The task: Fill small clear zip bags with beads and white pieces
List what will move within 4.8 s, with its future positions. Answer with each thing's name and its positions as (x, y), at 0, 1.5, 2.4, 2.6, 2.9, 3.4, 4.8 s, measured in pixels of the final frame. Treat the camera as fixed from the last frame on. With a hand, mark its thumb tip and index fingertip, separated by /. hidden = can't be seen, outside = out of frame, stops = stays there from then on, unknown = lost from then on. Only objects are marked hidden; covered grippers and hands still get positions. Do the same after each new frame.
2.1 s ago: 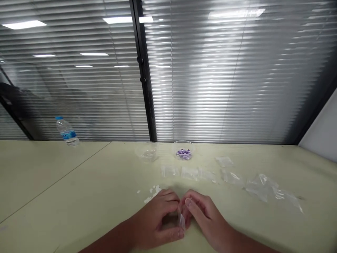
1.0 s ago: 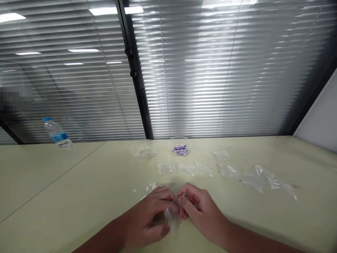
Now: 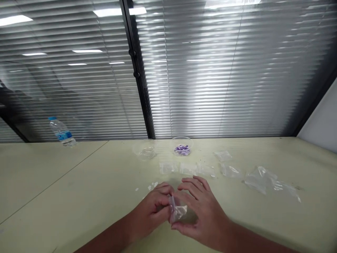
small clear zip bag: (177, 210) (187, 198) (187, 199) (186, 199) (185, 201) (193, 196) (231, 178)
small clear zip bag: (230, 170) (230, 170) (230, 170) (230, 170) (230, 170) (230, 170) (245, 165)
left hand: (179, 208)/(176, 222) (158, 189)/(158, 192) (167, 183)/(168, 188) (173, 193)/(172, 195) (174, 196)/(169, 194) (166, 187)/(164, 193) (164, 184)/(160, 190)
right hand: (174, 227)/(171, 198) (180, 206)/(183, 195) (179, 206)/(182, 194) (178, 210)/(181, 196) (176, 213)/(180, 197) (185, 204)/(189, 192) (240, 165)/(235, 156)

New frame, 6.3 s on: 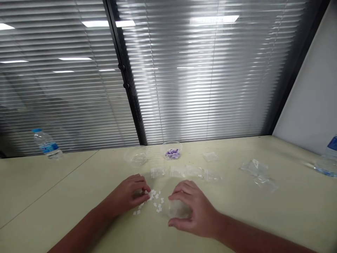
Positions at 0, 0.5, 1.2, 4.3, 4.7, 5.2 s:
small clear zip bag: (178, 209) (175, 196) (172, 199) (238, 181) stops
left hand: (149, 195)/(149, 196) (148, 190)/(146, 195) (164, 198)/(163, 207) (164, 166)/(162, 172) (177, 186)/(178, 177) (178, 191)/(180, 179)
right hand: (169, 227)/(169, 201) (168, 206)/(170, 190) (166, 217)/(167, 193) (244, 195)/(237, 181) (219, 189)/(215, 183) (223, 191)/(218, 182)

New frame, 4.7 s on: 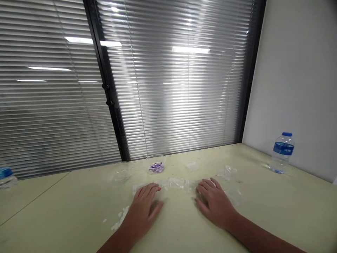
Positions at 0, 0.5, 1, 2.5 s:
small clear zip bag: (212, 188) (212, 188) (211, 188) (211, 198)
left hand: (160, 202)/(162, 192) (161, 206)/(164, 194) (155, 199)/(152, 184) (147, 198)/(144, 184)
right hand: (199, 198)/(196, 193) (203, 199)/(199, 192) (217, 193)/(213, 189) (220, 213)/(214, 207)

